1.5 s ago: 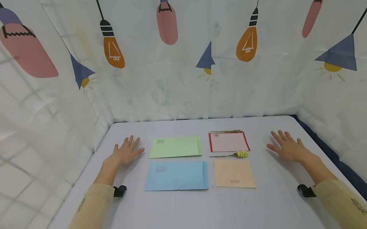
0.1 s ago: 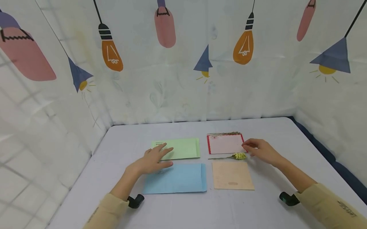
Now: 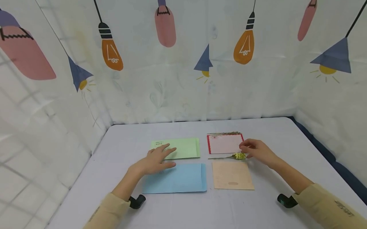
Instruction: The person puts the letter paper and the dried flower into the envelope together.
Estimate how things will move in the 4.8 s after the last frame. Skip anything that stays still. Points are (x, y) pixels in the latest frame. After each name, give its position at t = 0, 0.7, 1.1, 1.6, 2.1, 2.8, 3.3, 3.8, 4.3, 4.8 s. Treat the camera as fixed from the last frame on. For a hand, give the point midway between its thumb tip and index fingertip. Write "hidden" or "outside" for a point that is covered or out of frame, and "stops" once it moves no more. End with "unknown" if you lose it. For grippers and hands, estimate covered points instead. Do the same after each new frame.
left hand: (169, 158) (189, 174) (188, 180) (189, 180) (189, 181) (184, 182) stops
right hand: (236, 149) (212, 163) (200, 171) (197, 176) (196, 176) (195, 177) (207, 174) (233, 167) (240, 169) (240, 171)

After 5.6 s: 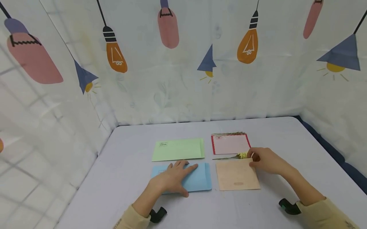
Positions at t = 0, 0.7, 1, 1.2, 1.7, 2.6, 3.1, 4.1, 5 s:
peach letter paper: (237, 174) (236, 168) (236, 164) (235, 161) (227, 164) (222, 173) (222, 172) (219, 174) (214, 175)
right hand: (246, 164) (245, 155) (246, 152) (246, 150) (239, 154) (235, 163) (233, 162) (228, 163) (224, 165)

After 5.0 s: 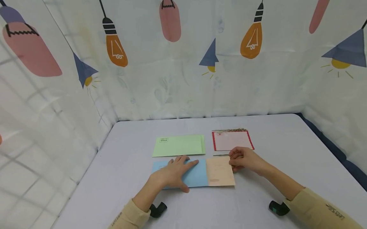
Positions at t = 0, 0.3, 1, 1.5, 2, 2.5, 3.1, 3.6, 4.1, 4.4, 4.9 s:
peach letter paper: (218, 172) (218, 172) (215, 172) (213, 172) (211, 172) (211, 172) (209, 172) (207, 173) hidden hidden hidden
right hand: (225, 162) (223, 162) (216, 164) (213, 165) (210, 165) (209, 166) (206, 168) (203, 169) (203, 170) (203, 171) (208, 171)

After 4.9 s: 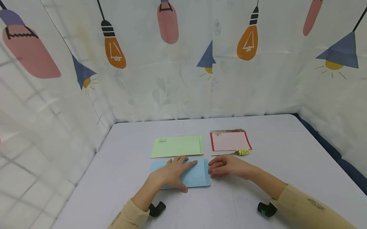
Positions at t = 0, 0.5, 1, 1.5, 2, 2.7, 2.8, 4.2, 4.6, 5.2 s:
yellow dried flower: (239, 153) (239, 153) (239, 153) (239, 153) (238, 154) (239, 155) (239, 155) (233, 161) (232, 164) (227, 164)
right hand: (206, 171) (226, 162) (238, 156) (239, 154) (240, 155) (242, 156) (241, 156) (239, 161) (238, 163) (233, 163)

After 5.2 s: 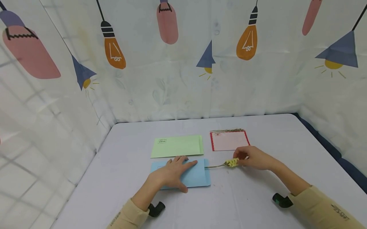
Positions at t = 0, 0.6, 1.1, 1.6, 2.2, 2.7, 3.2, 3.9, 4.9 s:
yellow dried flower: (227, 163) (222, 164) (219, 164) (217, 164) (212, 169) (210, 171) (208, 171) (206, 171) hidden
right hand: (233, 163) (227, 163) (223, 164) (220, 164) (213, 169) (209, 169) (206, 171) (203, 169) (202, 171)

